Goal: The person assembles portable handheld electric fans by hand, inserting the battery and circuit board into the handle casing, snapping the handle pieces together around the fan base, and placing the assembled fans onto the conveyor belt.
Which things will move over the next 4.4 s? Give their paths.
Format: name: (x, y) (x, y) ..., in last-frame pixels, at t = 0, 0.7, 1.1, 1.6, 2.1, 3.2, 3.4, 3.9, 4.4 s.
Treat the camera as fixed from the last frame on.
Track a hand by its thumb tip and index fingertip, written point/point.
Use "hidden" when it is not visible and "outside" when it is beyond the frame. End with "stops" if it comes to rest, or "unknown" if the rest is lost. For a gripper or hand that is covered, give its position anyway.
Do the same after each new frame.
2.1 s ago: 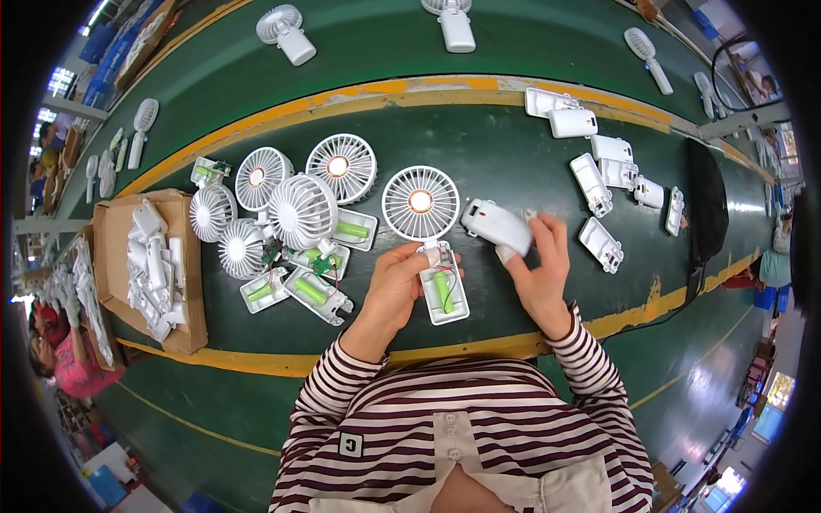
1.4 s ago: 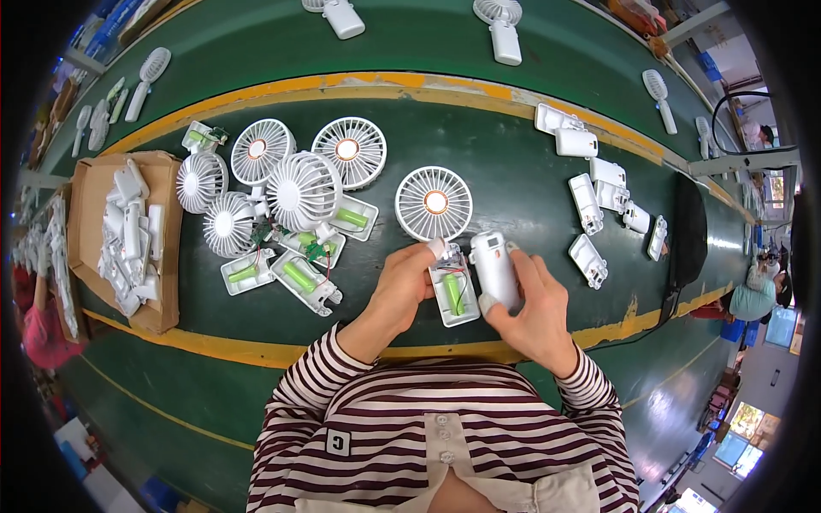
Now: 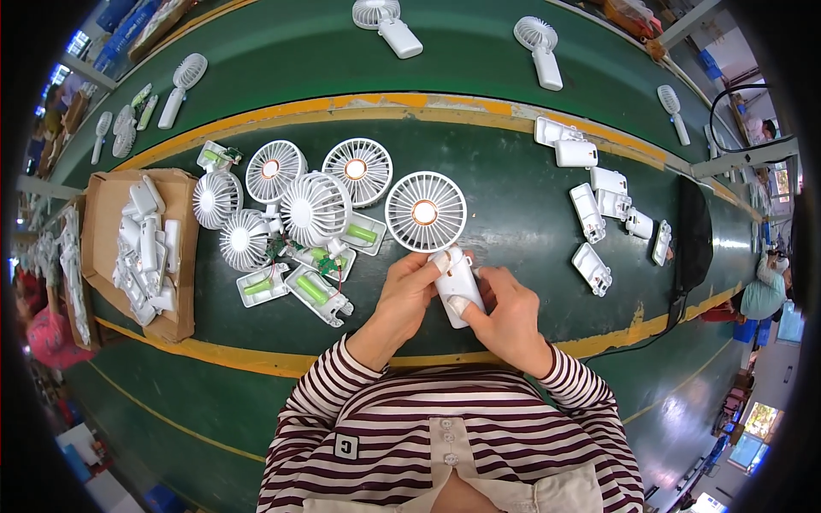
white handheld fan: (435, 236) (444, 235) (419, 108) (355, 50) (409, 175) (417, 33) (410, 9) (516, 24) (516, 24)
white handle cover: (458, 289) (463, 285) (455, 159) (418, 118) (451, 239) hidden hidden hidden hidden
white handheld fan: (358, 174) (358, 174) (358, 174) (358, 174) (358, 174) (358, 174) (358, 174) (358, 177) (358, 195)
left hand: (447, 256)/(459, 251) (463, 270)/(469, 249) (453, 254)/(459, 246) (445, 252)/(449, 237) (441, 231)/(437, 195) (458, 236)/(462, 223) (469, 236)/(469, 229) (468, 236)/(469, 229) (471, 246)/(470, 239)
right hand: (463, 299)/(478, 272) (455, 289)/(452, 273) (452, 174)/(446, 145) (410, 120)/(403, 100) (444, 254)/(451, 196) (451, 78)/(444, 44) (423, 48)/(430, 20) (374, 155)/(374, 113) (374, 204)/(371, 136)

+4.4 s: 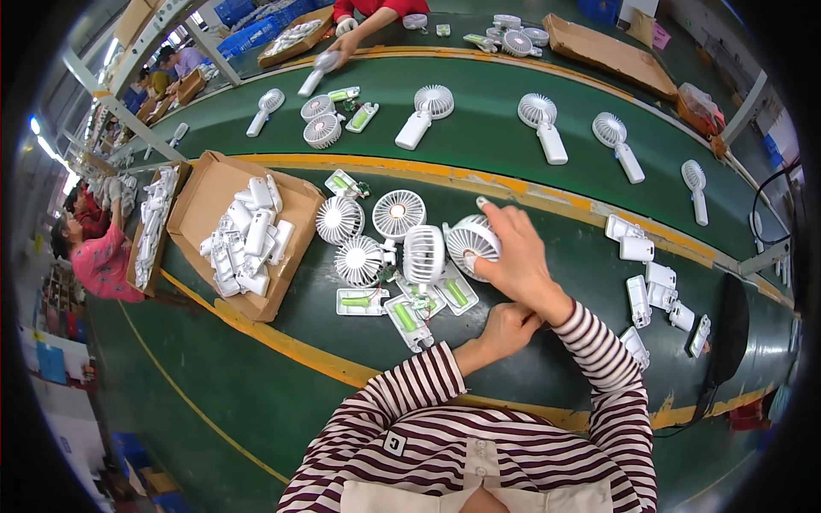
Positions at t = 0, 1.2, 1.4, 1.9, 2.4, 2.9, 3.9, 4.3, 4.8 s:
white handheld fan: (422, 263) (449, 287) (424, 283) (364, 269) (533, 293) (582, 292) (541, 317) (540, 304) (530, 300)
white handheld fan: (472, 249) (539, 304) (536, 304) (443, 277) (429, 274) stops
left hand: (539, 313)/(540, 308) (444, 282)/(431, 241) (414, 276)/(403, 231) (298, 239)/(340, 203) (525, 273)/(523, 239) (514, 353)/(526, 323) (520, 350)/(529, 332) (527, 340)/(536, 323) (528, 324)/(521, 311)
right hand: (478, 260)/(487, 208) (543, 302)/(558, 276) (541, 303)/(553, 278) (449, 277)/(468, 253) (555, 277)/(560, 243) (606, 293)/(617, 266) (565, 285)/(560, 273) (563, 270)/(559, 258) (551, 270)/(549, 257)

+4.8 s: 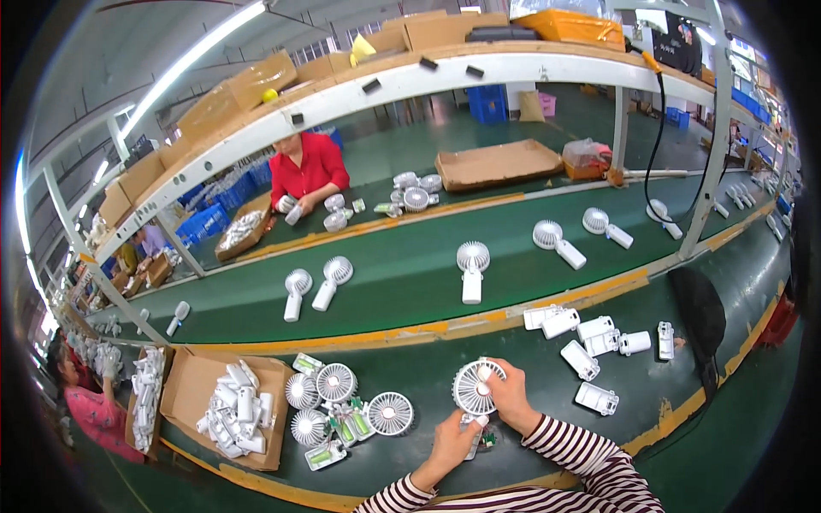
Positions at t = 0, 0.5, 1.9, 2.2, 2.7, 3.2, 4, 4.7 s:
left hand: (483, 419)/(477, 411) (476, 416)/(471, 407) (467, 408)/(475, 409) (467, 418)/(475, 417) (460, 409)/(474, 407) stops
right hand: (483, 372)/(482, 362) (476, 368)/(475, 354) (465, 413)/(465, 403) (466, 420)/(462, 413) (482, 429)/(480, 423) (488, 423)/(483, 419) (492, 409)/(481, 405) (490, 417)/(481, 410)

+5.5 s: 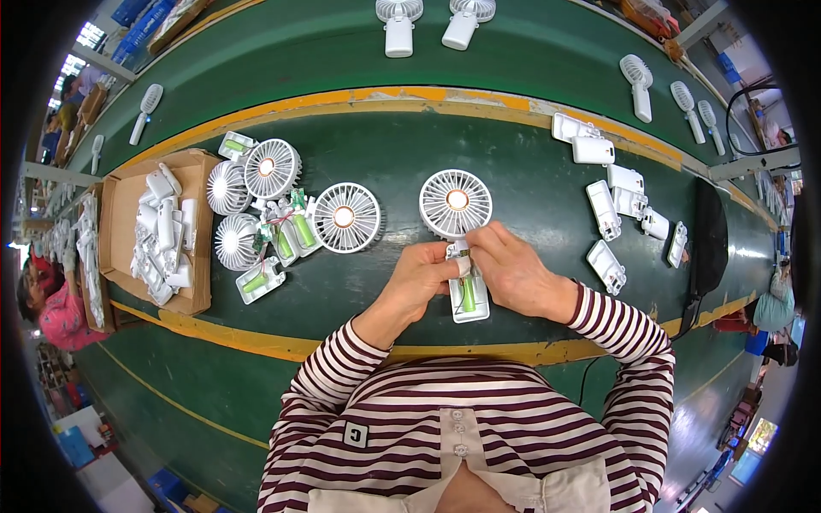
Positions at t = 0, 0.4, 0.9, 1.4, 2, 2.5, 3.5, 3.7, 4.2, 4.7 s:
white handheld fan: (459, 230) (461, 229) (428, 209) (428, 216) (436, 227) (429, 228) (437, 231) (438, 232) (441, 232) (433, 227)
white handle cover: (593, 151) (593, 151) (593, 151) (593, 151) (600, 150) (540, 200) (456, 294) (458, 277) stops
white handle cover: (572, 130) (572, 130) (572, 130) (572, 130) (566, 129) (524, 228) (531, 222) stops
left hand: (465, 262)/(472, 255) (463, 256)/(472, 253) (443, 232)/(452, 224) (444, 243)/(450, 230) (446, 250)/(455, 244) (440, 253)/(450, 245) (426, 237)/(449, 246) (426, 230)/(452, 242) (454, 251)/(463, 248) (444, 245)/(454, 237)
right hand: (485, 271)/(478, 258) (482, 267)/(482, 259) (465, 281)/(487, 233) (469, 270)/(474, 243) (560, 134)/(582, 123) (546, 228)/(553, 200) (460, 327)/(470, 276) (461, 307)/(473, 260) (460, 301)/(469, 262) (454, 292)/(470, 259)

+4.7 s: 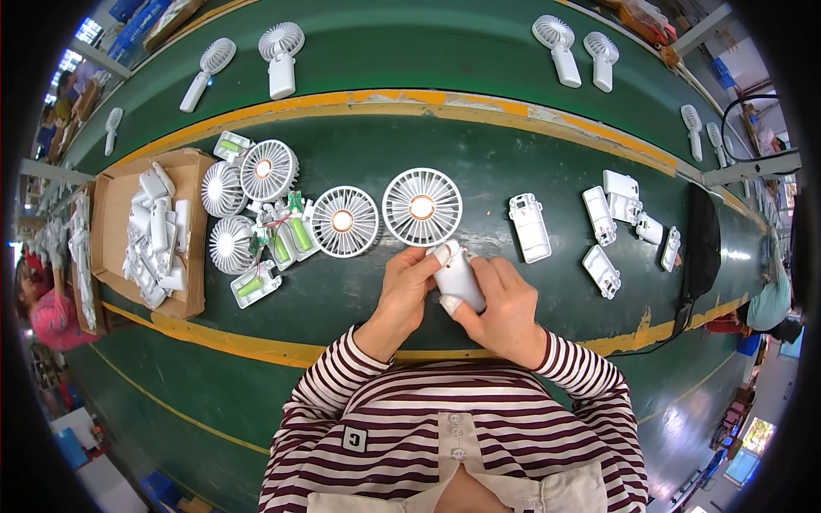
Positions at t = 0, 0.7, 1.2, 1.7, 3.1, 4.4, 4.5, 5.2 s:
left hand: (443, 251)/(452, 242) (445, 255)/(452, 240) (438, 250)/(448, 238) (438, 250)/(446, 241) (424, 229)/(447, 236) (445, 258)/(452, 238) (445, 258)/(452, 238) (458, 269)/(458, 236)
right hand: (453, 298)/(470, 264) (447, 286)/(439, 272) (447, 289)/(456, 278) (448, 291)/(451, 276) (454, 296)/(466, 267) (444, 294)/(449, 274) (444, 294)/(449, 272) (448, 289)/(445, 269)

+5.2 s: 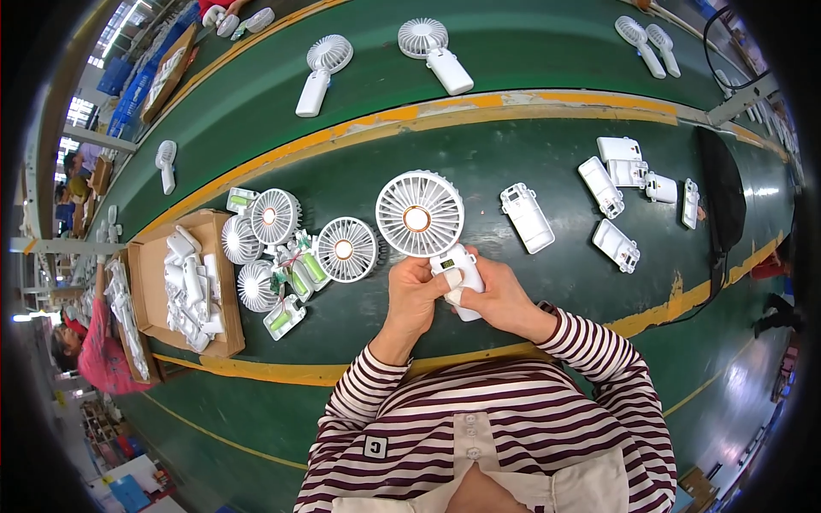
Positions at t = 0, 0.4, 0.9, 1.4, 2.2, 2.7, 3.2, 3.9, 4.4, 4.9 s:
white handheld fan: (432, 239) (441, 224) (430, 218) (425, 238) (479, 283) (472, 270) (438, 233) stops
white handle cover: (462, 282) (477, 265) (472, 263) (460, 281) (484, 337) (481, 324) (464, 280) (492, 228) (507, 234) (507, 234)
left hand: (458, 273)/(455, 241) (461, 260)/(463, 232) (452, 258)/(451, 225) (452, 269)/(451, 242) (483, 342)/(497, 304) (480, 326)/(485, 284) (463, 287)/(451, 241) (444, 276)/(452, 251) (446, 270)/(450, 255) (448, 265)/(453, 256)
right hand: (456, 293)/(452, 274) (470, 276)/(462, 262) (462, 276)/(452, 257) (453, 294)/(446, 276) (465, 204)/(465, 232) (481, 192)/(471, 205) (448, 274)/(457, 259) (479, 243)/(489, 214) (465, 268)/(461, 258) (463, 265)/(460, 254)

